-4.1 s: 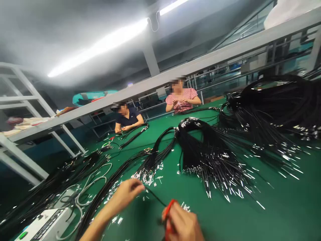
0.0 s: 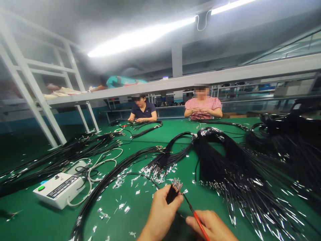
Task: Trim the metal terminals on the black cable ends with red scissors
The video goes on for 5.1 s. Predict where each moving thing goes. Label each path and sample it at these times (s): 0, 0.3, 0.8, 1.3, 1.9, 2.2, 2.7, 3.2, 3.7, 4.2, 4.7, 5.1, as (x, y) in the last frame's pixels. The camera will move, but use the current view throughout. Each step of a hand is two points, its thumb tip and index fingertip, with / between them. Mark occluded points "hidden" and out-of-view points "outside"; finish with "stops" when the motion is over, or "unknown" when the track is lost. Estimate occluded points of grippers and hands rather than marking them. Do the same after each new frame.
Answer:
red-handled scissors: (197, 219) (198, 221) (209, 210) (206, 210) (207, 210) (219, 201) (206, 215) (200, 222) (198, 224) (201, 211) (203, 217) (206, 221)
bundle of black cables with metal terminals: (173, 194) (172, 196) (179, 204) (182, 208) (181, 207) (175, 199) (179, 206) (177, 206) (178, 207) (168, 195) (172, 200) (177, 204)
left hand: (184, 195)/(182, 200) (182, 197)/(184, 204) (194, 208)/(189, 214) (195, 213)/(197, 226) (197, 212)/(196, 223) (187, 201)/(187, 208) (193, 208)/(188, 212) (196, 213)/(191, 210) (194, 207)/(189, 214) (179, 191)/(179, 201) (183, 194)/(183, 203) (188, 202)/(186, 210)
right hand: (185, 218)/(196, 236) (187, 223)/(197, 236) (194, 202)/(194, 208) (192, 209)/(193, 212) (193, 206)/(192, 214) (205, 194)/(203, 198) (191, 206)/(188, 212) (190, 215)/(191, 219) (190, 215)/(189, 221) (200, 213)/(203, 212) (213, 219)/(207, 219) (212, 225)/(205, 228)

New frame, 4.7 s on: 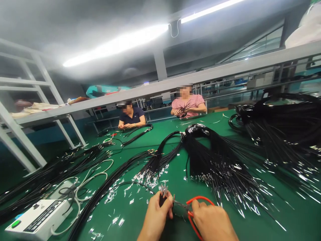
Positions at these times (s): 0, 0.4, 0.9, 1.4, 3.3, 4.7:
red-handled scissors: (194, 210) (196, 213) (199, 205) (198, 206) hidden (197, 205)
bundle of black cables with metal terminals: (162, 200) (168, 204) (170, 206) (172, 209) (163, 200) (173, 211)
left hand: (173, 192)/(174, 200) (179, 199)/(178, 207) (179, 208)/(176, 208) (182, 213)/(180, 213) (174, 199)/(174, 207) (185, 215)/(186, 228)
right hand: (202, 209)/(197, 211) (202, 215)/(196, 219) (193, 197)/(195, 210) (183, 200)/(185, 208) unknown

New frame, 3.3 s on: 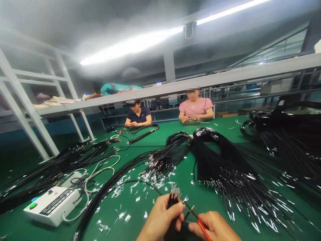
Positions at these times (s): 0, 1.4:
bundle of black cables with metal terminals: (173, 202) (183, 214)
left hand: (185, 203)/(184, 210) (197, 220)/(196, 233)

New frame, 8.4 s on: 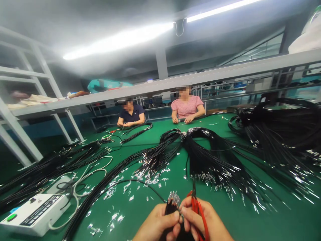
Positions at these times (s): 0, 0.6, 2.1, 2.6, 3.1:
red-handled scissors: (196, 210) (198, 208) hidden hidden (188, 220)
bundle of black cables with metal terminals: (171, 210) (167, 206) (162, 203) (163, 204) (161, 201)
left hand: (181, 210)/(189, 228) (182, 209)/(177, 213) (172, 200)/(170, 205) (170, 199)/(169, 208) (173, 198)/(170, 206)

